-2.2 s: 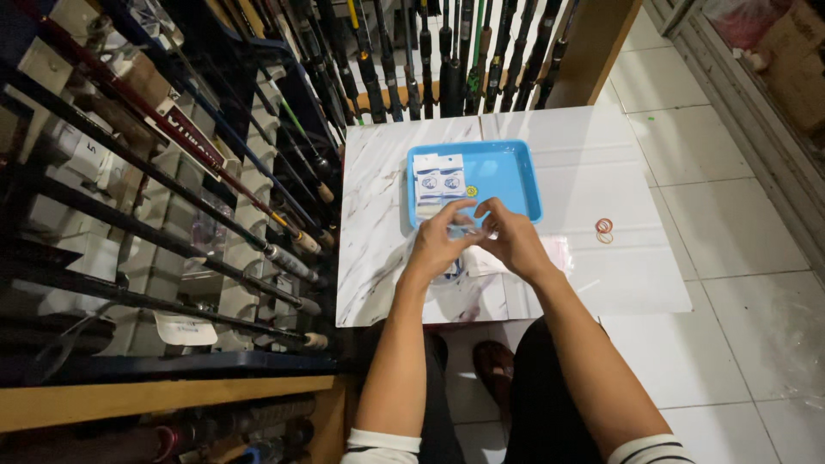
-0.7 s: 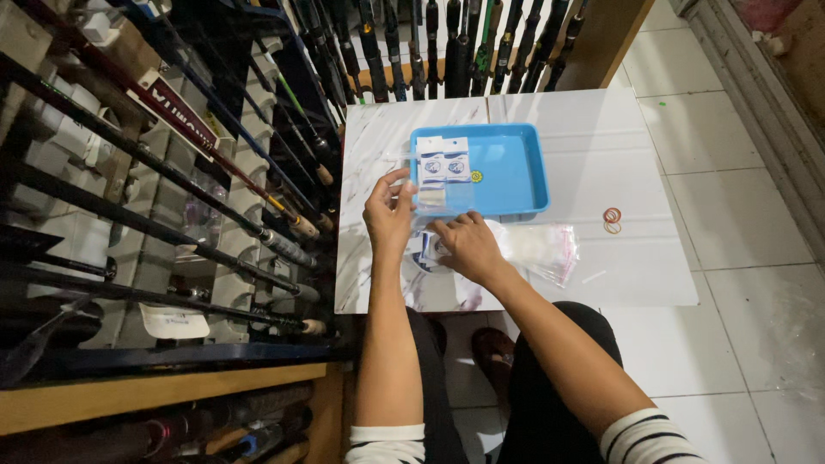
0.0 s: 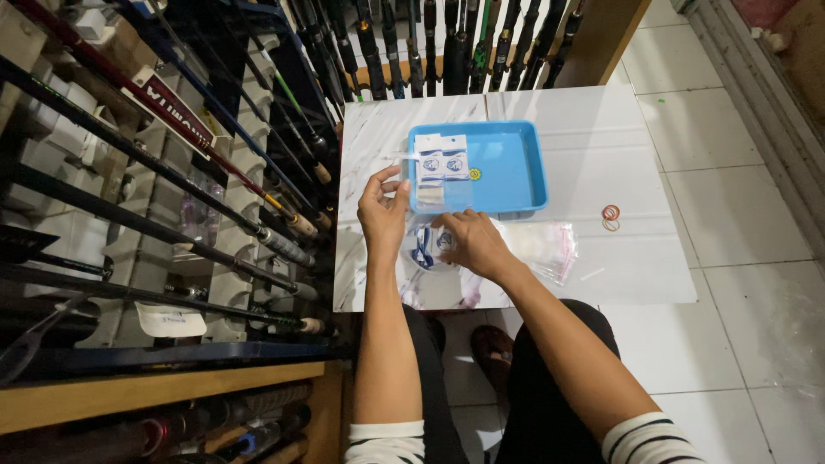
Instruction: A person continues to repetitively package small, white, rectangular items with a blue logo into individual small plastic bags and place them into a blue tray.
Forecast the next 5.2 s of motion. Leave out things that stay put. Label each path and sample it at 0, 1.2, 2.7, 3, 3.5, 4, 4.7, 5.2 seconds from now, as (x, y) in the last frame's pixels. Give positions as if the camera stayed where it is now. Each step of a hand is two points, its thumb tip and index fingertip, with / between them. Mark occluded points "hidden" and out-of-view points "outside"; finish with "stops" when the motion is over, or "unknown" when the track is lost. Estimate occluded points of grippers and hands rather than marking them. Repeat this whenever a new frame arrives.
small clear plastic bag with white header: (412, 193) (432, 197) (442, 201) (436, 203) (436, 197) (436, 199) (443, 194) (444, 196)
white card with blue logo: (442, 241) (481, 192) (490, 174) (473, 185) (466, 191) (465, 200) (491, 168) (499, 167)
left hand: (405, 184)/(398, 170) (436, 192)/(421, 168) (451, 208)/(442, 181) (448, 206)/(436, 179) (447, 211)/(437, 176) (448, 209)/(440, 172) (445, 201)/(439, 168) (451, 208)/(445, 171)
right hand: (446, 261)/(438, 229) (487, 189)/(485, 178) (506, 180)/(508, 175) (495, 194)/(484, 189) (488, 195)/(484, 181) (483, 201)/(479, 179) (515, 178)/(508, 166) (516, 180)/(529, 162)

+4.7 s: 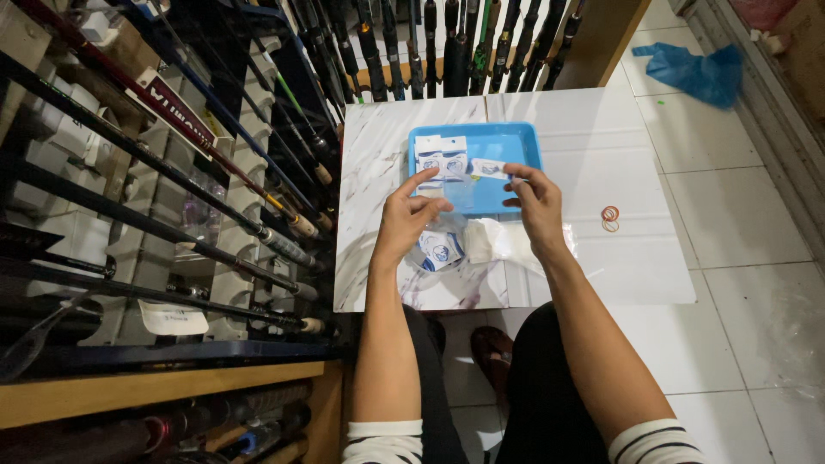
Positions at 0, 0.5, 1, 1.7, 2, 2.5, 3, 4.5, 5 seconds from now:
small clear plastic bag with white header: (442, 195) (443, 197) (436, 196) (439, 196) (435, 197) (436, 203) (436, 212) (445, 228) (440, 240)
white card with blue logo: (490, 169) (498, 167) (472, 190) (494, 169) (477, 189) (467, 204) (464, 214) (453, 219) (453, 222)
left hand: (444, 202)/(438, 169) (450, 208)/(444, 172) (451, 209)/(436, 169) (447, 205)/(434, 170) (444, 205)/(430, 170) (449, 213)/(436, 174) (453, 221)/(443, 179) (461, 228)/(471, 217) (449, 198)/(467, 225)
right hand: (514, 179)/(506, 166) (515, 181)/(528, 163) (492, 192)/(498, 169) (518, 178)/(516, 172) (505, 189)/(495, 196) (492, 206)/(486, 203) (486, 212)/(483, 212) (473, 208)/(473, 204) (472, 205)/(472, 203)

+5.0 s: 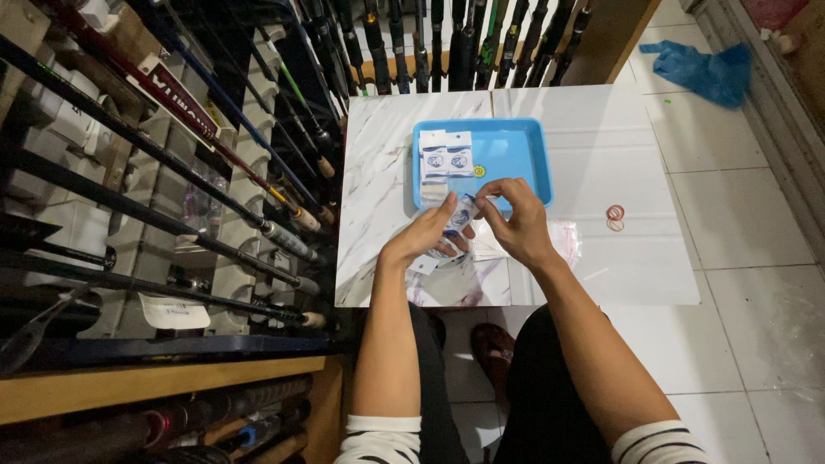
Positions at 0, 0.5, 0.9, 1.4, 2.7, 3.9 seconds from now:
small clear plastic bag with white header: (445, 235) (444, 237) (446, 236) (449, 236) (446, 210) (451, 157)
white card with blue logo: (459, 217) (455, 227) (454, 230) (454, 234) (447, 209) (451, 158)
left hand: (456, 192)/(473, 220) (461, 194)/(471, 226) (463, 193)/(472, 228) (467, 197)/(474, 228) (454, 218)/(453, 201) (409, 177)/(407, 162)
right hand: (478, 200)/(479, 198) (474, 202)/(476, 204) (464, 212)/(469, 206) (468, 202)/(466, 204) (532, 171)/(538, 159) (470, 159)/(471, 152)

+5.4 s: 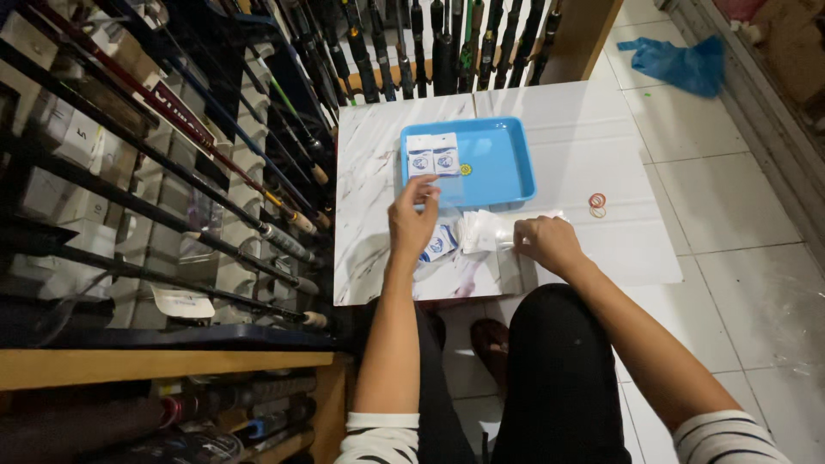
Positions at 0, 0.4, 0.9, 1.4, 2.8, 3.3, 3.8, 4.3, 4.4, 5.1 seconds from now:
small clear plastic bag with white header: (505, 237) (485, 221) (447, 211) (409, 208) (436, 204) stops
white card with blue logo: hidden hidden hidden hidden (470, 192) (474, 192) (470, 205) (468, 206) (466, 208) (454, 204)
left hand: (434, 197)/(435, 179) (486, 228)/(490, 202) (452, 218)/(448, 194) (403, 196)/(392, 186) (444, 219)/(435, 187) (444, 222)/(439, 190) (446, 223)/(441, 189) (444, 220)/(441, 189) (445, 222)/(443, 190) (439, 214)/(433, 185)
right hand: (523, 247)/(520, 241) (498, 221)/(496, 218) (453, 211)/(447, 202) (438, 248)/(434, 234) (476, 186)/(482, 166) (481, 184)/(485, 166) (476, 194)/(473, 180) stops

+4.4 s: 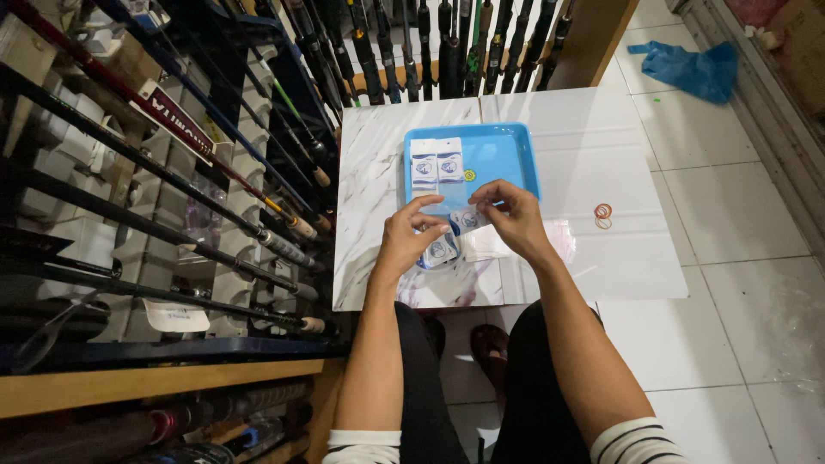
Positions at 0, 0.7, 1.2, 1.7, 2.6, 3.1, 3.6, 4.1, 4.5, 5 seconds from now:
small clear plastic bag with white header: (438, 217) (435, 212) (438, 219) (436, 242) (439, 253) (438, 257) (436, 264) (435, 266) (450, 220) (458, 158)
white card with blue logo: (469, 219) (456, 213) (446, 217) (445, 229) (449, 240) (446, 249) (442, 260) (439, 264) (454, 220) (460, 164)
left hand: (447, 233)/(446, 200) (441, 224)/(436, 194) (443, 223)/(437, 192) (458, 234)/(461, 217) (452, 211)/(457, 221) (453, 212)/(469, 226) (453, 215)/(469, 228) (454, 217)/(471, 228) (451, 235)/(449, 215) (405, 205)/(400, 186)
right hand: (477, 207)/(471, 196) (477, 206)/(473, 189) (453, 221)/(456, 196) (449, 228)/(454, 196) (454, 218)/(460, 209) (450, 218)/(456, 213) (451, 220)/(454, 215) (446, 223)/(450, 221) (497, 195)/(509, 162) (476, 160)/(475, 153)

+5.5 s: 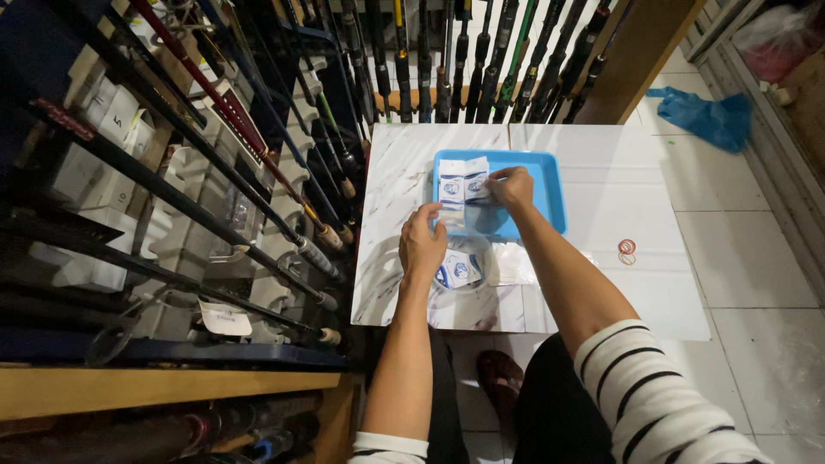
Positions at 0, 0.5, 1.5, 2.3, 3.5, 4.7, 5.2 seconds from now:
small clear plastic bag with white header: hidden hidden (531, 275) (525, 270) (448, 226) (448, 231) (476, 219)
white card with blue logo: hidden hidden hidden hidden hidden (470, 250) (526, 201)
left hand: (440, 225)/(441, 208) (445, 227)/(449, 210) (452, 236)/(460, 219) (508, 258)/(518, 236) (429, 205)/(430, 202) (430, 201)/(420, 190) (487, 225)/(474, 195)
right hand: (486, 183)/(488, 178) (533, 257)/(532, 249) (547, 288)/(549, 283) (547, 281)/(548, 278) (490, 201)/(496, 177) (479, 252)/(478, 243) (539, 204)/(538, 198)

